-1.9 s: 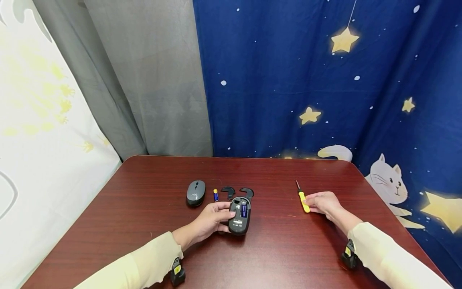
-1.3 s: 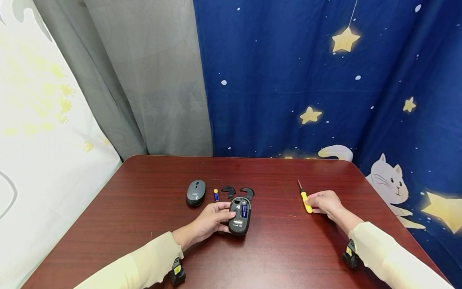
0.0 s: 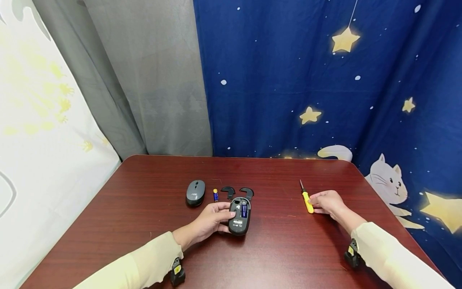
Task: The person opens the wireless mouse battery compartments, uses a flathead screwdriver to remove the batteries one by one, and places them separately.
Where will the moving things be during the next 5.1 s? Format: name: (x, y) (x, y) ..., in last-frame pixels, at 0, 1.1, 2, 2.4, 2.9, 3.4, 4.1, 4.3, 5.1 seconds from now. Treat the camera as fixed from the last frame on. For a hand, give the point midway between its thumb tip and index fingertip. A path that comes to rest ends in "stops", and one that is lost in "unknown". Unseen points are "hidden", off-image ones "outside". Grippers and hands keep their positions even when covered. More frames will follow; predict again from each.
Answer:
right hand: (306, 202) (304, 185) (272, 189) (261, 193) (253, 198) (248, 201) (244, 207) (244, 209) (243, 212)

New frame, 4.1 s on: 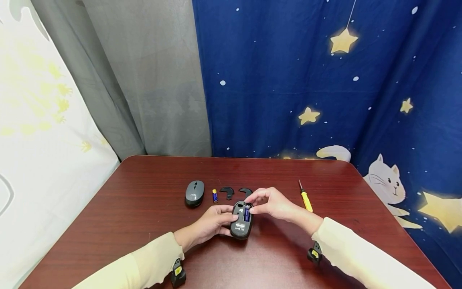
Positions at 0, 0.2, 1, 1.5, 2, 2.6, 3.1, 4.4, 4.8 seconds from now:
blue AA battery: (247, 214) (247, 214) (247, 217) (247, 218) (248, 217) (250, 209) (256, 202) (267, 199) (273, 196)
right hand: (243, 208) (243, 209) (243, 213) (243, 214) (245, 212) (248, 204) (252, 197) (264, 192) (269, 191)

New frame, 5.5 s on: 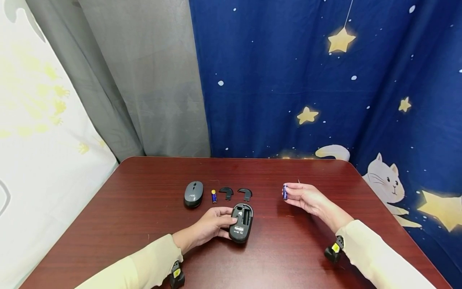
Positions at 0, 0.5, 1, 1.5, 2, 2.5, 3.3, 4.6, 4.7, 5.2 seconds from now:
black wireless mouse: (241, 223) (241, 223) (243, 222) (244, 222) (243, 222) (243, 222) (246, 215) (259, 195) (260, 195) (265, 198)
blue AA battery: (285, 193) (291, 192) (295, 197) (294, 200) stops
left hand: (235, 219) (234, 219) (237, 218) (237, 218) (236, 218) (237, 217) (238, 210) (254, 194) (255, 194) (257, 198)
right hand: (281, 188) (288, 189) (290, 193) (290, 197) stops

